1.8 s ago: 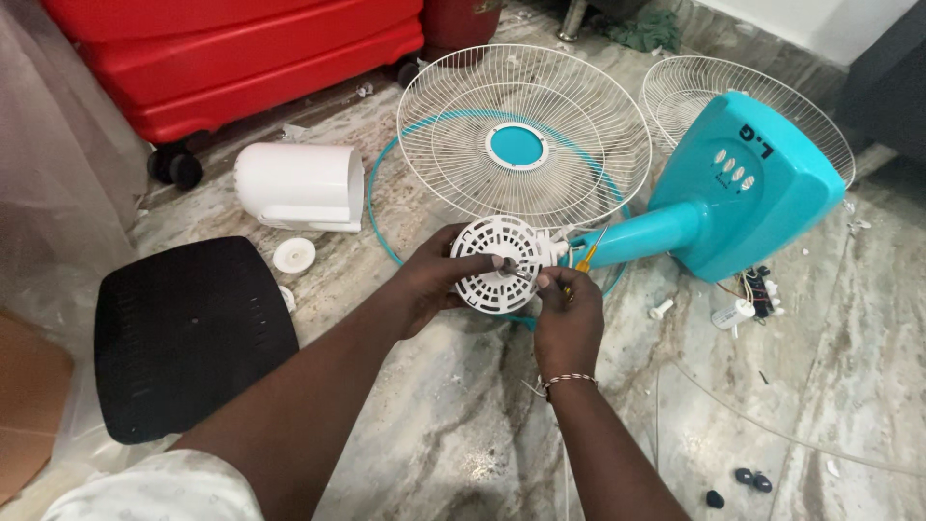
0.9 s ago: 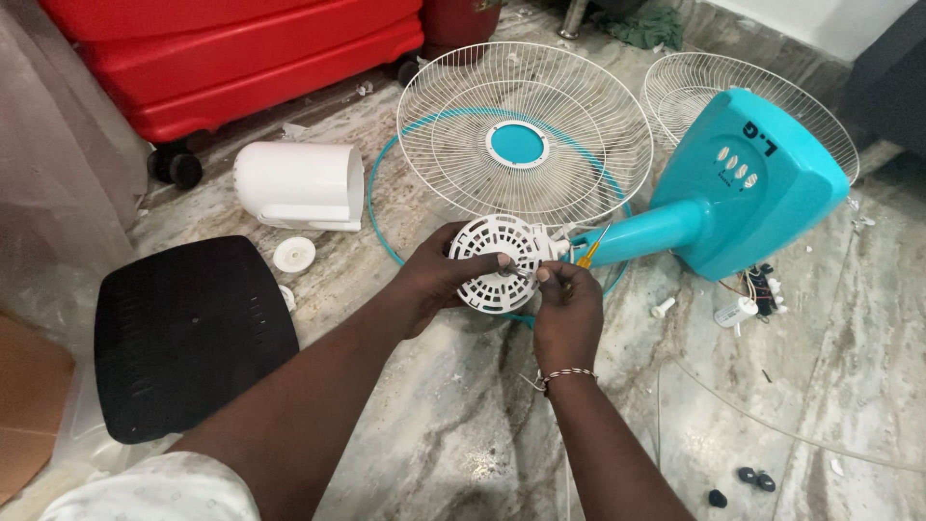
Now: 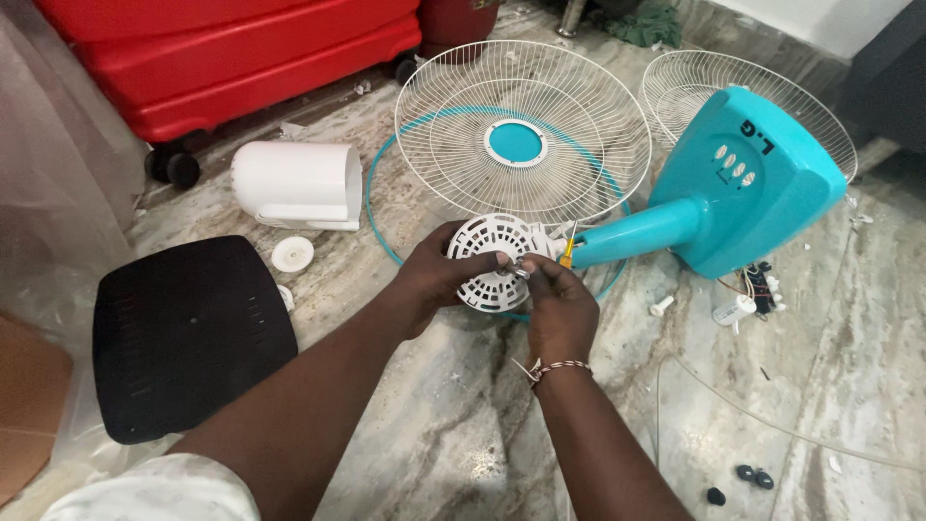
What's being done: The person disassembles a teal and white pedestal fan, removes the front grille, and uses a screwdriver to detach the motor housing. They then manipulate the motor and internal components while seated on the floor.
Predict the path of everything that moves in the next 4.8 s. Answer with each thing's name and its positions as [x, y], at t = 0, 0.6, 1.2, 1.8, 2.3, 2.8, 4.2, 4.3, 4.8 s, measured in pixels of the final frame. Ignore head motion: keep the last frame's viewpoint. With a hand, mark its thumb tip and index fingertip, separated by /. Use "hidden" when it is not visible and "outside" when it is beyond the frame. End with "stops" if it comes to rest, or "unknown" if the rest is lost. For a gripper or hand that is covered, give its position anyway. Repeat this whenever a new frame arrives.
yellow-handled screwdriver: [567, 253] [554, 229] [546, 221] [544, 223] [544, 221] [539, 221] [560, 264] [562, 274] [560, 287]
right hand: [526, 266]/[528, 260] [530, 263]/[525, 252] [529, 259]/[529, 250] [533, 264]/[526, 251] [528, 261]/[527, 253] [527, 259]/[524, 251] [563, 275]/[568, 258] [560, 287]/[575, 267] [558, 304]/[569, 284]

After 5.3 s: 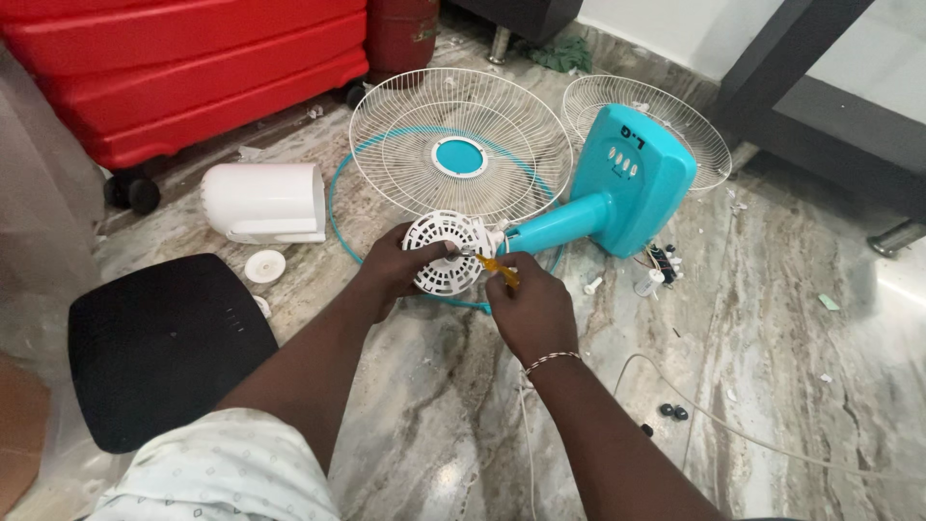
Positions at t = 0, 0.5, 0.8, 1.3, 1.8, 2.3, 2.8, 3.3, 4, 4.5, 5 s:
yellow-handled screwdriver: [493, 265] [495, 264] [494, 265] [493, 264] [488, 259] [476, 245] [472, 242] [479, 241] [489, 251] [511, 213] [469, 213]
right hand: [494, 279]/[502, 266] [497, 275]/[506, 263] [493, 277]/[503, 265] [495, 279]/[502, 265] [486, 266]/[501, 260] [483, 241]/[508, 253] [480, 237]/[509, 248] [486, 244]/[506, 250] [501, 241]/[514, 251] [480, 254]/[483, 234] [466, 249]/[461, 240]

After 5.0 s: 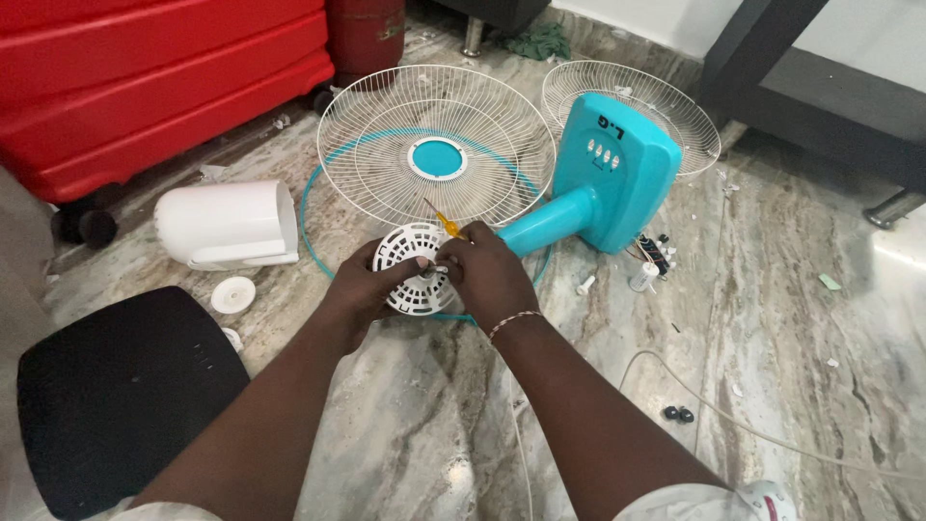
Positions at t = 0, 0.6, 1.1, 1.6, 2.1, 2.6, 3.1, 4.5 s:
yellow-handled screwdriver: [447, 224] [441, 226] [439, 228] [450, 226] [464, 224] [468, 221] [449, 221] [472, 271]
right hand: [448, 263]/[441, 255] [444, 280]/[446, 260] [444, 279]/[438, 257] [443, 272]/[445, 261] [437, 260]/[448, 258] [440, 260]/[446, 258] [437, 263]/[444, 257] [470, 279]/[476, 262]

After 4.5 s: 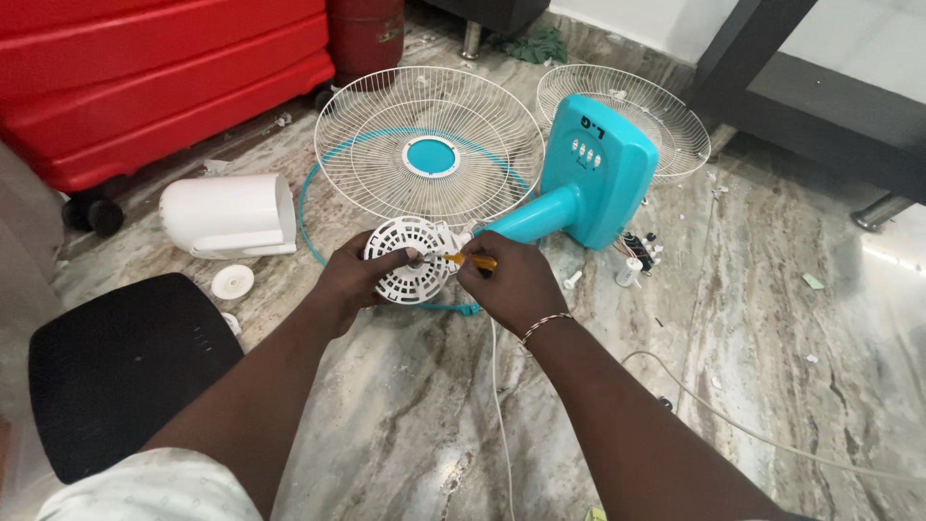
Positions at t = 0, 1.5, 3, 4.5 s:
yellow-handled screwdriver: [464, 259] [444, 254] stops
right hand: [463, 266]/[469, 250] [454, 251]/[479, 264] [452, 238]/[475, 239] [455, 238]/[484, 247]

